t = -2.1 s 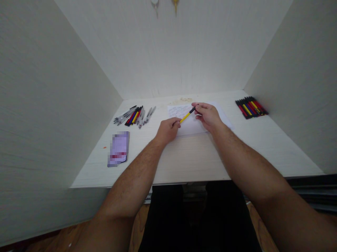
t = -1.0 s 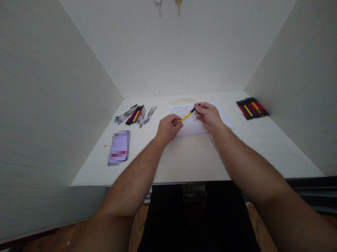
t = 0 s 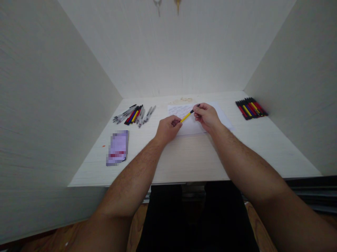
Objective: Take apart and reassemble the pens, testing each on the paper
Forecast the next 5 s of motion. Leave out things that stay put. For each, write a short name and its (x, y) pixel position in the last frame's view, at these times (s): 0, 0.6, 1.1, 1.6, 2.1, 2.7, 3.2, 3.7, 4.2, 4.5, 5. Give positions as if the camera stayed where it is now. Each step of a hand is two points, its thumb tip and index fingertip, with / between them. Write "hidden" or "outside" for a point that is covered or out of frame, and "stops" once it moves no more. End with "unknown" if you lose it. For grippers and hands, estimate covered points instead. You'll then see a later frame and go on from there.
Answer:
black pen grip section: (194, 110) (194, 109) (192, 107) (195, 109) (194, 108) (195, 107) (196, 105) (207, 100) (206, 101) (200, 103) (197, 105)
right hand: (191, 107)/(196, 109) (193, 109)/(194, 105) (192, 108)/(193, 104) (189, 108)/(195, 111) (191, 111)/(191, 105) (189, 109)/(192, 111) (191, 103)/(194, 105) (203, 97)/(205, 100) (202, 98)/(204, 101) (196, 101)/(199, 103) (192, 104)/(195, 106)

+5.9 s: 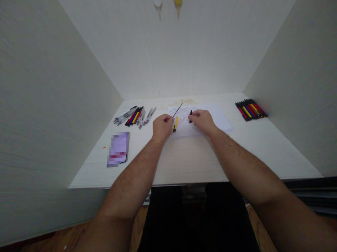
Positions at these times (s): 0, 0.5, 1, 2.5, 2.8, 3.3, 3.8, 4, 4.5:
black pen grip section: (191, 116) (185, 125) stops
thin pen ink refill: (177, 110) (181, 113) (186, 116) (190, 116) (193, 123) stops
left hand: (173, 119)/(174, 120) (176, 122)/(177, 122) (179, 123)/(180, 123) (182, 124)/(183, 126) (174, 120)/(176, 122) (171, 126)/(172, 124) stops
right hand: (189, 116)/(190, 118) (188, 117)/(188, 116) (192, 109)/(193, 110) (189, 111)/(192, 114) (197, 112)/(198, 114) (204, 115)/(204, 115) stops

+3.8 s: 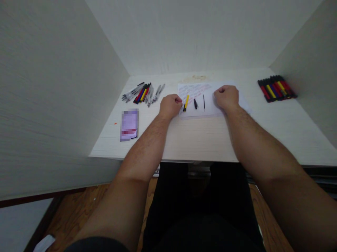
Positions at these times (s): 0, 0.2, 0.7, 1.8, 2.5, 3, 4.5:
right hand: (217, 93)/(217, 94) (217, 93)/(217, 94) (217, 93)/(216, 94) (218, 93)/(216, 94) (217, 91)/(214, 94) (215, 94)/(214, 95) (208, 101)/(206, 98)

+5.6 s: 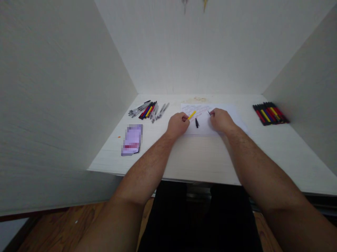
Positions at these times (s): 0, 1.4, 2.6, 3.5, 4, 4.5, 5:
thin pen ink refill: (210, 113) (205, 109) (205, 111) (205, 111) (204, 111) (196, 104) (196, 104)
left hand: (186, 121)/(188, 120) (192, 122)/(195, 121) (193, 123)/(194, 121) (193, 122)/(194, 120) (194, 123)/(195, 121) (191, 121)/(190, 119) (192, 122)/(191, 119)
right hand: (213, 116)/(210, 116) (210, 107)/(209, 105) (206, 107)/(208, 108) (207, 107)/(207, 107) (207, 107)/(206, 106) (201, 124)/(199, 120) (201, 124)/(198, 122)

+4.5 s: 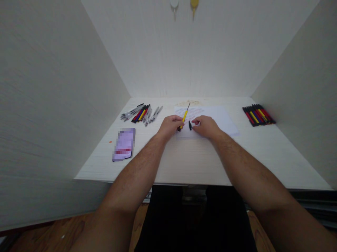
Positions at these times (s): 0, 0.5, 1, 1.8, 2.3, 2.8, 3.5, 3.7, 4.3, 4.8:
thin pen ink refill: (188, 107) (189, 108) (191, 108) (196, 112) (196, 113) (197, 114) (195, 116) (195, 116) (192, 106) (191, 106)
right hand: (194, 127)/(192, 123) (194, 127)/(191, 124) (200, 126)/(198, 126) (208, 108)/(209, 105) (208, 106)/(208, 105) (207, 106)/(208, 105) (199, 111)/(199, 112) (199, 111)/(199, 112) (195, 122)/(191, 121) (193, 123)/(195, 125)

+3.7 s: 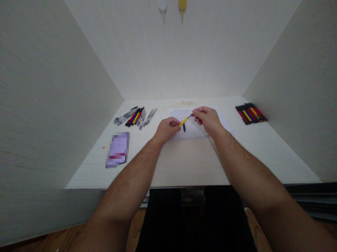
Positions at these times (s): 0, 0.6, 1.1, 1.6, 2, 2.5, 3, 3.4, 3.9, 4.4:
black pen grip section: (184, 128) (184, 128) (189, 126) (192, 118) (193, 113) (190, 114) (191, 114) (200, 108) (202, 106) (198, 110)
thin pen ink refill: (190, 117) (186, 107) (185, 108) (187, 109) (188, 110) (190, 112) (190, 112) (190, 113) (192, 114) (190, 116)
right hand: (193, 112)/(193, 113) (189, 123)/(185, 122) (188, 124)/(190, 126) (192, 120)/(191, 118) (193, 112)/(194, 112) (191, 114)/(193, 114) (190, 114)/(193, 114) (201, 108)/(202, 106) (203, 106)/(204, 104) (199, 109)/(200, 107)

